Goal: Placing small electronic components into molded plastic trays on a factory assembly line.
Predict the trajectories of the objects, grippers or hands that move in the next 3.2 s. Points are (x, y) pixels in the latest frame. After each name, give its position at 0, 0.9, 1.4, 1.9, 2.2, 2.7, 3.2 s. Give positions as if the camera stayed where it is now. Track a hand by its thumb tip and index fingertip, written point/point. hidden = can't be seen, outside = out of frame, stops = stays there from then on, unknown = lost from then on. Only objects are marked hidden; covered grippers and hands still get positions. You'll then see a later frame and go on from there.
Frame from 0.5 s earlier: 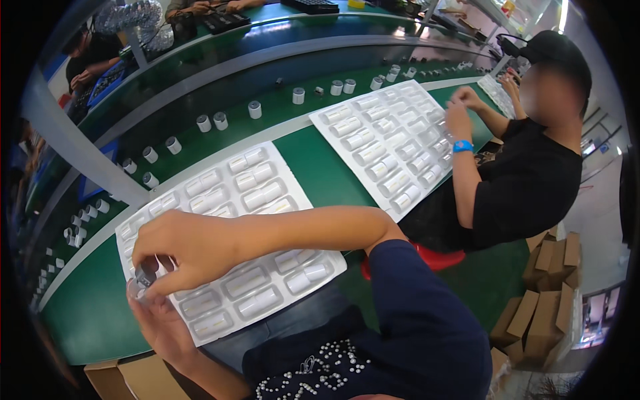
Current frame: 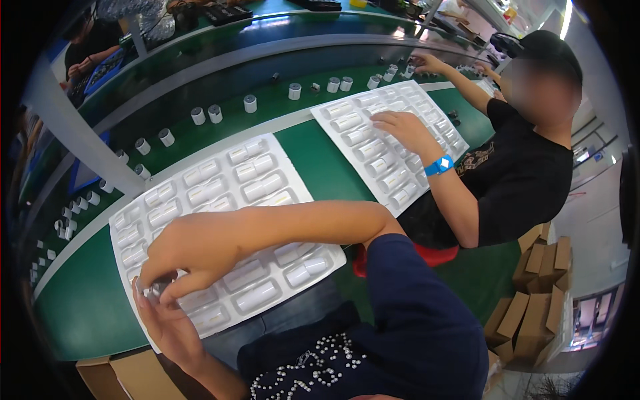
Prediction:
white cylindrical shell: (151, 294) (167, 290) (160, 285) (231, 110) (243, 123) (243, 123) hidden
small dark gray component: (275, 76) (275, 76) hidden hidden hidden (253, 72) (185, 115)
white cylindrical shell: hidden hidden hidden hidden hidden (128, 276) (145, 293)
left hand: (140, 301)/(140, 273) (165, 297)/(160, 271) (181, 289)/(160, 259) (148, 277)/(123, 262) (148, 288)/(136, 275) (137, 280)/(126, 270) (131, 297)/(128, 272)
right hand: (177, 302)/(162, 288) (187, 279)/(153, 260) (189, 284)/(164, 281) (232, 117)/(234, 102) (251, 105)/(246, 91) (249, 76)/(249, 73) (193, 99)/(176, 108)

